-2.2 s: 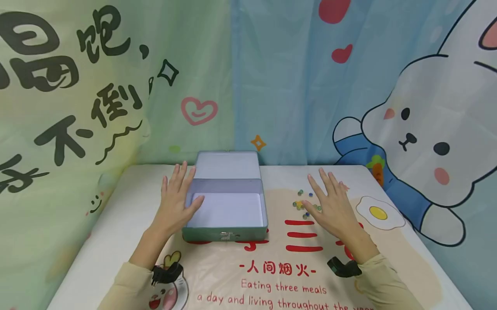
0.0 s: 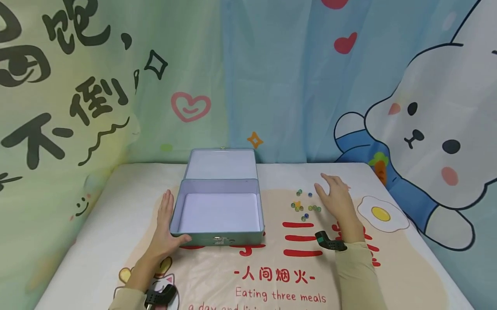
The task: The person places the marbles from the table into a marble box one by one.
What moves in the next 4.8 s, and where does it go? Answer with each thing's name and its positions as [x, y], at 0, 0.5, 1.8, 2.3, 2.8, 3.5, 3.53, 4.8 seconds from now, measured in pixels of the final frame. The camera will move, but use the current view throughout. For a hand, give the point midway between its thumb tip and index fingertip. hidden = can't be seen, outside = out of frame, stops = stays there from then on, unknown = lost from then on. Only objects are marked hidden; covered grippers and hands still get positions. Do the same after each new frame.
right hand: [323, 179] [322, 181] [313, 192] [313, 192] [311, 192] stops

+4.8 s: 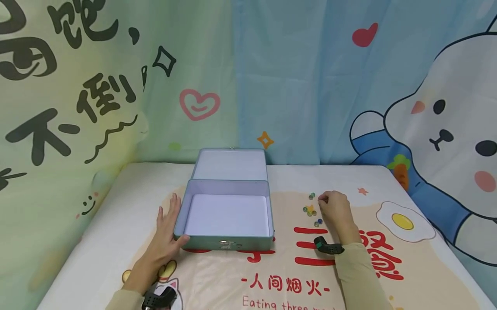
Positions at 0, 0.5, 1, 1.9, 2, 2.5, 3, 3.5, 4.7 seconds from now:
blue glass marble: hidden hidden hidden [317, 194] [315, 193] [306, 187] [297, 184] [281, 183] [267, 186]
right hand: [323, 199] [323, 199] [324, 199] [321, 192] [320, 190] [310, 185] [300, 182] [285, 182] [271, 186]

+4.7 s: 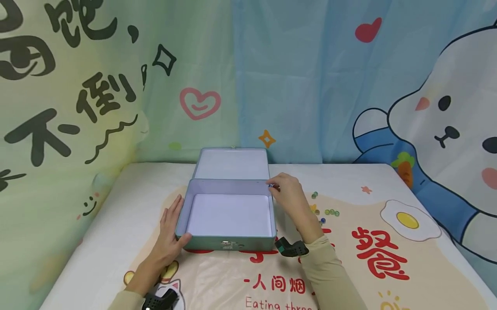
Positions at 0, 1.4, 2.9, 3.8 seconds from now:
blue glass marble: [269, 185] [237, 188] hidden [246, 205]
right hand: [273, 185] [244, 190] [251, 205] [250, 191]

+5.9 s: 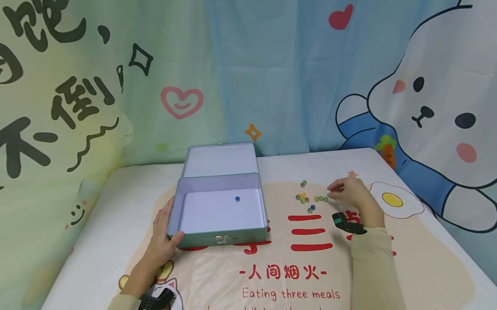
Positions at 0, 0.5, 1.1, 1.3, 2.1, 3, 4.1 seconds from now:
green glass marble: [326, 199] [326, 199] [325, 199] [325, 198] [324, 195] [323, 192] [311, 184]
right hand: [331, 191] [329, 196] [328, 198] [328, 198] [326, 194] [325, 192] [314, 183]

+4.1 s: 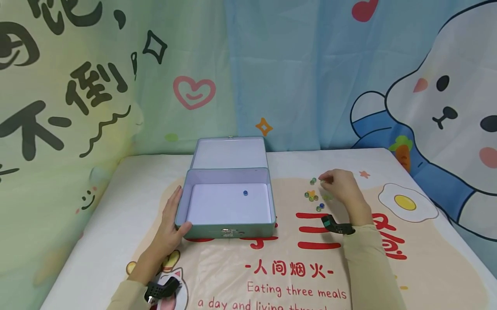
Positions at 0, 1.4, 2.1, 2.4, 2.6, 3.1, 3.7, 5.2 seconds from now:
green glass marble: [322, 182] [295, 180] [288, 181] [283, 182] [277, 180] [259, 171] [238, 176] [229, 195]
right hand: [324, 181] [299, 179] [292, 181] [287, 181] [282, 179] [264, 172] [246, 177] [237, 192]

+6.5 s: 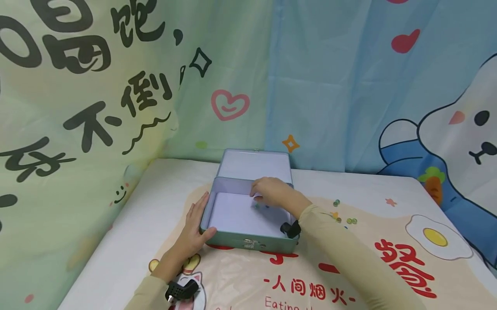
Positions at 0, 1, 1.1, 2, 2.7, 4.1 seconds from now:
right hand: [259, 197] [279, 194] [283, 193] [322, 188] [363, 201] [357, 221]

